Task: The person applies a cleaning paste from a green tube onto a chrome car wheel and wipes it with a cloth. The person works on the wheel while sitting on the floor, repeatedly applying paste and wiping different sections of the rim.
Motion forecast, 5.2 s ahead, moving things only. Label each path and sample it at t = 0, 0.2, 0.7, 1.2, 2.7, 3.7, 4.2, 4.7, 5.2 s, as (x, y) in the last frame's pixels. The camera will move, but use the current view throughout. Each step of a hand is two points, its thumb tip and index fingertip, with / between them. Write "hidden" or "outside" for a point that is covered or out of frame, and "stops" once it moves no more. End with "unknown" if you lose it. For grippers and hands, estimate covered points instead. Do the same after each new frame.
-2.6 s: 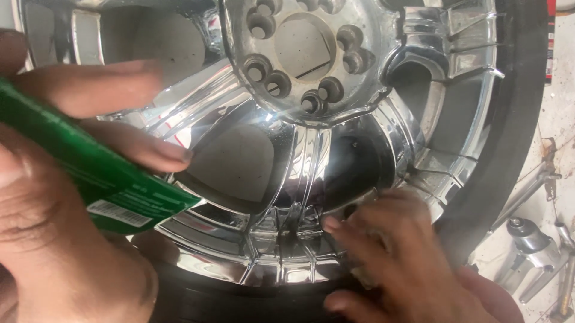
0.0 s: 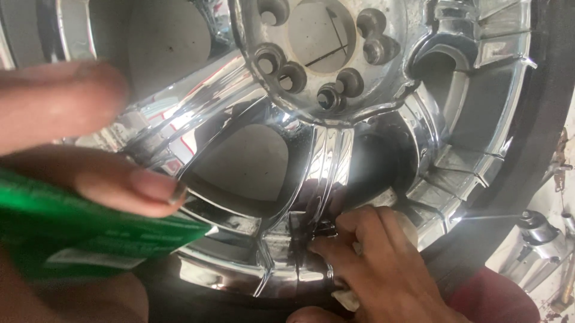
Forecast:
green paste tube: (45, 224) (78, 136) (354, 184) (352, 179) (340, 167) stops
beige wiping cloth: (368, 251) (351, 271) (367, 250) (385, 257) (325, 281) (333, 287) (356, 214) hidden hidden
left hand: outside/(151, 301) (165, 182)/(168, 145) (376, 204)/(357, 158) (369, 198)/(352, 167) (367, 185)/(367, 148) (365, 184)/(366, 136) (369, 182)/(355, 148) (375, 189)/(358, 135) (371, 188)/(353, 138)
right hand: (301, 315)/(313, 247) outside/(309, 245) (302, 303)/(311, 232) (386, 279)/(369, 226) (279, 303)/(296, 217) outside/(299, 224) (344, 213)/(362, 180) (328, 252)/(325, 222) (326, 261)/(326, 227)

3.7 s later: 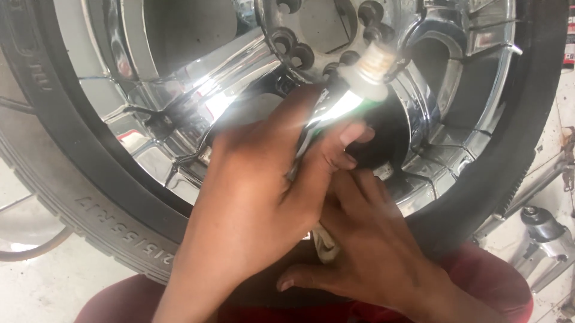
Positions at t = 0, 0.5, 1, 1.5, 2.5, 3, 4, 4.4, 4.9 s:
green paste tube: (325, 121) (322, 119) (326, 118) (323, 118) (317, 118) (311, 111) (302, 107) (301, 102) (295, 102)
beige wiping cloth: (325, 242) (348, 181) hidden hidden (339, 160) (339, 157) (330, 135) (325, 127) (310, 204)
left hand: (343, 134)/(343, 93) (347, 134)/(335, 106) (350, 138)/(336, 92) (347, 137)/(331, 95) (339, 128)/(333, 103) (338, 122)/(324, 95) (331, 116)/(322, 97) (330, 112)/(322, 94) (314, 115)/(306, 110)
right hand: (284, 285)/(295, 189) (336, 181)/(353, 150) (322, 215)/(318, 186) (320, 223)/(320, 193) (326, 186)/(343, 127) (327, 177)/(342, 103) (312, 195)/(335, 120) (312, 172)/(333, 112) (301, 244)/(297, 198)

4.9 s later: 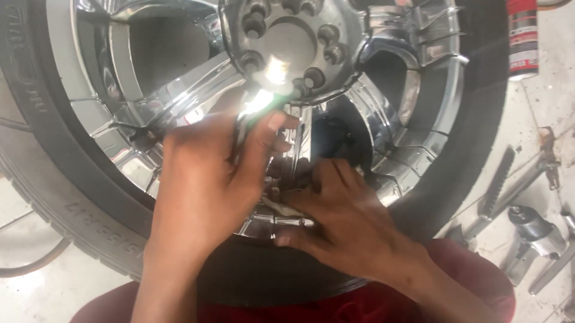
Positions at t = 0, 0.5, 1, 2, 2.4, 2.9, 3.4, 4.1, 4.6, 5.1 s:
green paste tube: (257, 109) (271, 128) (263, 124) (257, 126) (94, 93) hidden hidden (17, 167) (43, 152) (282, 150)
beige wiping cloth: (287, 205) (327, 195) (310, 202) (308, 198) (305, 203) (304, 207) (319, 211) (315, 201) (309, 191) (345, 190)
left hand: (274, 120)/(269, 117) (279, 136)/(264, 99) (275, 132)/(253, 97) (268, 128)/(254, 89) (128, 141)/(132, 111) unknown
right hand: (279, 242)/(277, 200) (261, 266)/(275, 190) (316, 212)/(296, 193) (256, 246)/(274, 183) (259, 258)/(282, 207) (265, 255)/(282, 213) (269, 251)/(296, 233) (313, 211)/(311, 210) (277, 256)/(276, 210) (374, 183)/(377, 157)

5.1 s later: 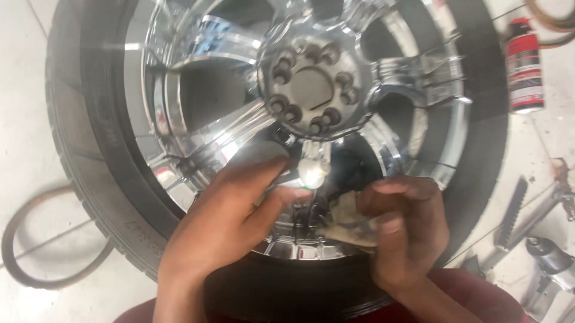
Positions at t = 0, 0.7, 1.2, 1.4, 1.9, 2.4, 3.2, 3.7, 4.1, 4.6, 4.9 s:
green paste tube: (292, 184) (311, 203) (310, 205) (309, 206) (306, 207) (305, 202) (149, 110) (147, 99) (152, 102) (159, 107) (161, 108)
beige wiping cloth: (349, 220) (362, 225) (363, 230) (362, 231) (361, 231) (359, 233) (327, 165) (329, 157) (326, 155) (321, 155) (313, 154)
left hand: (289, 190)/(292, 163) (296, 213)/(311, 182) (295, 214)/(313, 190) (293, 213)/(314, 193) (292, 213)/(315, 194) (291, 209)/(313, 192) (153, 97)/(172, 83) (154, 92)/(172, 83) (163, 92)/(178, 84) (167, 96)/(184, 89) (167, 96)/(185, 90)
right hand: (374, 213)/(376, 189) (326, 216)/(345, 174) (327, 221)/(349, 184) (326, 222)/(348, 187) (324, 222)/(343, 190) (328, 223)/(343, 194) (221, 286)/(236, 201) (236, 286)/(250, 210) (235, 292)/(255, 213) (219, 282)/(248, 206) (213, 279)/(228, 200)

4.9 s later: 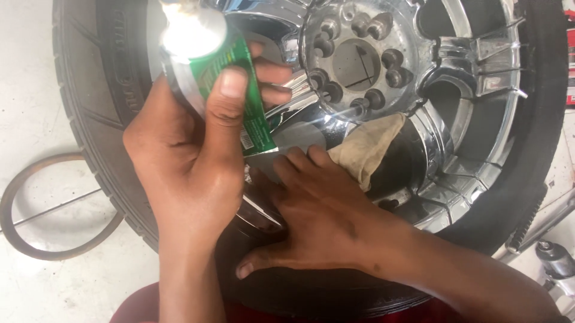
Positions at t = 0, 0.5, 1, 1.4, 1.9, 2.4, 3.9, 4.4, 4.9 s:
green paste tube: (220, 85) (208, 83) (218, 73) (224, 81) (223, 82) (204, 82) (182, 84) (203, 88) (183, 79)
beige wiping cloth: (364, 151) (382, 158) (385, 158) (367, 166) (393, 158) (271, 178) (261, 162) (260, 171) (259, 181)
left hand: (234, 71)/(247, 64) (224, 69)/(238, 61) (228, 74)/(244, 60) (240, 67)/(252, 60) (238, 68)/(251, 51) (218, 63)/(235, 42) (193, 62)/(208, 37) (223, 73)/(239, 53) (195, 59)/(199, 45)
right hand: (248, 284)/(261, 194) (283, 297)/(303, 221) (271, 294)/(297, 211) (230, 271)/(239, 172) (302, 243)/(291, 203) (304, 184)/(290, 157) (256, 160)/(253, 156) (277, 195)/(257, 185) (277, 205)/(273, 206)

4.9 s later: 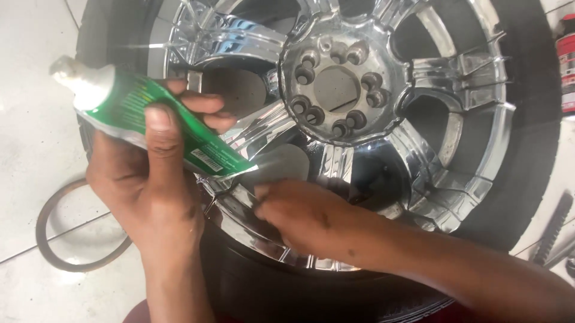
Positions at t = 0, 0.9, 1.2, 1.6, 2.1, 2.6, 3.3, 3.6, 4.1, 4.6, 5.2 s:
green paste tube: (157, 121) (143, 118) (139, 118) (138, 120) (158, 117) (169, 126) (161, 126) (165, 117) (170, 124) (176, 129) (177, 128)
beige wiping cloth: (247, 199) (265, 190) (261, 188) (257, 185) hidden hidden hidden hidden hidden hidden hidden
left hand: (162, 107)/(173, 92) (143, 108)/(172, 88) (139, 106)/(173, 84) (137, 108)/(171, 87) (141, 96)/(177, 76) (167, 112)/(198, 89) (159, 111)/(194, 89) (162, 106)/(194, 84) (169, 109)/(198, 88) (173, 110)/(203, 88) (175, 115)/(204, 90)
right hand: (264, 221)/(261, 222) (292, 217)/(255, 200) (260, 202)/(237, 194) (278, 216)/(251, 204) (270, 216)/(250, 211) (267, 210)/(244, 205) (264, 218)/(255, 215) (243, 209)/(234, 202) (255, 218)/(240, 213) (258, 218)/(238, 211) (262, 206)/(238, 200)

